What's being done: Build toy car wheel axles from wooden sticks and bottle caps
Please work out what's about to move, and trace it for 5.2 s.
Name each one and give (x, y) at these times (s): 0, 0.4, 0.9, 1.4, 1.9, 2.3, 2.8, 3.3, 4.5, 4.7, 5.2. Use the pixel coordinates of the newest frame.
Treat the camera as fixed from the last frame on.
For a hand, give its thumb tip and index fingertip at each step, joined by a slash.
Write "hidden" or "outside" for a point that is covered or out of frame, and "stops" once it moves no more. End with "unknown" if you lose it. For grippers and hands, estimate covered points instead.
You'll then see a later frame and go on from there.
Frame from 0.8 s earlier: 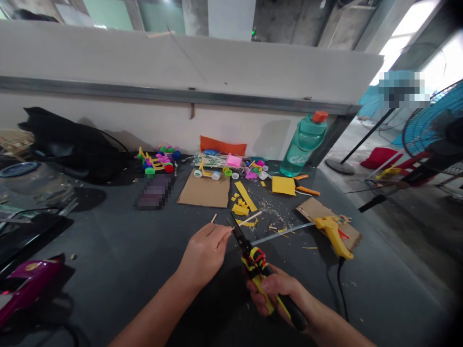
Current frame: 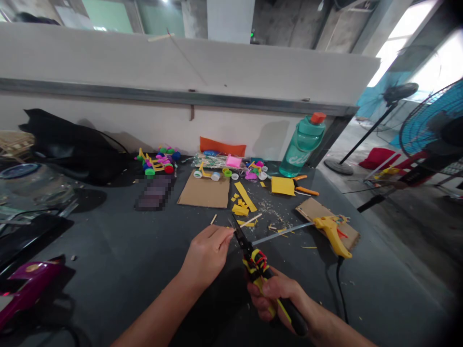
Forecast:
yellow and black snips: (255, 262) (255, 267) (257, 262) (250, 265) (248, 271) (249, 275) (246, 271) stops
long wooden stick: (248, 222) (247, 224) (243, 176) stops
short wooden stick piece: hidden hidden (228, 227) (225, 229) (223, 230) (224, 234) stops
left hand: (229, 235)/(235, 235) (228, 239)/(234, 238) (226, 224)/(228, 232) (229, 227)/(226, 238) (228, 232)/(227, 239) (229, 235)/(226, 244) (231, 233)/(225, 242) (226, 232)/(224, 237) (233, 239)/(227, 246) (230, 239)/(228, 244) (231, 237)/(225, 243)
right hand: (264, 292)/(249, 276) (252, 300)/(247, 275) (258, 294)/(248, 271) (251, 294)/(251, 265) (251, 296)/(252, 268) (255, 300)/(256, 276) (251, 290)/(253, 264) (252, 292)/(252, 261) (253, 298)/(255, 276) (256, 293)/(256, 273) (250, 292)/(254, 269)

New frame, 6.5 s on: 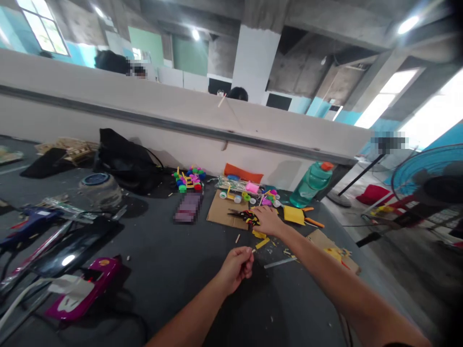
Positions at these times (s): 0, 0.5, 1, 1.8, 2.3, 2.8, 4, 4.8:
short wooden stick piece: (252, 251) (228, 228) (233, 228) (235, 234) stops
short wooden stick piece: (237, 238) (237, 238) (237, 226) (234, 233) (238, 231) stops
left hand: (253, 247)/(251, 260) (230, 226)/(228, 235) (236, 228)/(236, 229) (238, 231)/(237, 235) (241, 233)/(240, 235) stops
right hand: (254, 227)/(250, 209) (240, 234)/(238, 238) (242, 228)/(238, 220) (238, 229)/(237, 228) (242, 226)/(241, 227) (240, 228)/(238, 229) stops

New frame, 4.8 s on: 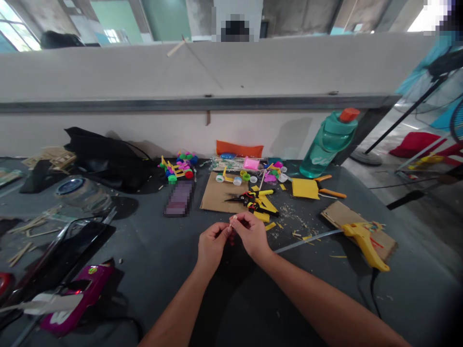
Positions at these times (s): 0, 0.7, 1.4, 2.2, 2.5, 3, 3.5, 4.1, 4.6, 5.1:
left hand: (232, 228)/(234, 230) (233, 227)/(233, 230) (232, 228)/(229, 231) (231, 225)/(231, 231) (229, 224)/(232, 228) (232, 225)/(232, 229) (225, 224)/(226, 234) (230, 226)/(232, 230) (224, 224)/(225, 230) (225, 226)/(228, 221)

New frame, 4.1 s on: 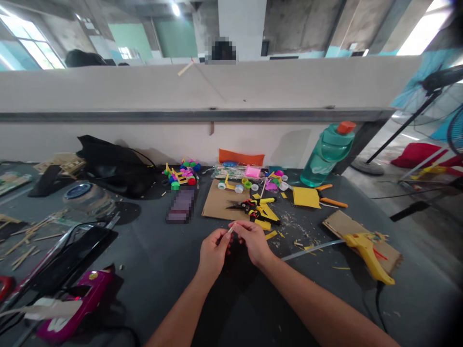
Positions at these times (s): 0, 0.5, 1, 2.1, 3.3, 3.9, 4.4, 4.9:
yellow and black snips: (255, 209) (255, 209) (255, 209) (255, 209) (279, 224) (276, 276) (271, 281) (270, 284)
short wooden stick piece: (230, 230) (233, 228) (231, 229) (229, 232) (231, 225) (240, 236) (240, 241) (239, 243)
short wooden stick piece: (231, 229) (234, 228) (232, 229) (231, 232) (233, 225) (242, 237) (241, 242) (241, 244)
left hand: (231, 233)/(233, 237) (226, 231)/(227, 237) (227, 233)/(230, 228) (231, 234)/(233, 242) (230, 230)/(233, 238) (239, 241)/(238, 253) (239, 244)/(239, 256) unknown
right hand: (233, 226)/(229, 226) (236, 223)/(232, 223) (235, 223)/(231, 224) (231, 228)/(228, 230) (275, 237)/(269, 227) (284, 300)/(262, 266) (282, 305)/(272, 276) (283, 307)/(272, 278)

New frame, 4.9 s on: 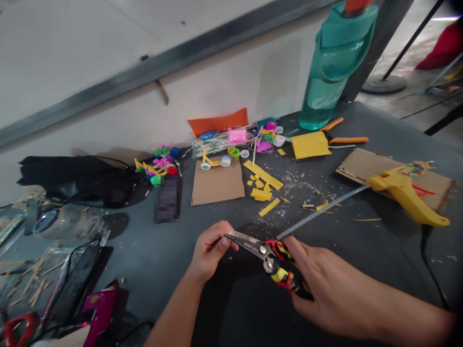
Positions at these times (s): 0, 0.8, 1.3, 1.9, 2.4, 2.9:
yellow and black snips: (278, 265) (277, 259) (282, 208) (265, 190) (270, 201) (270, 201)
short wooden stick piece: (229, 232) (230, 235) (223, 214) hidden hidden (176, 210)
short wooden stick piece: (231, 232) (232, 236) (227, 214) hidden hidden (181, 209)
right hand: (297, 290)/(279, 258) (296, 281)/(280, 255) (286, 222)/(290, 198) (273, 201)/(274, 179) (233, 247)/(217, 217) (184, 296)/(162, 246)

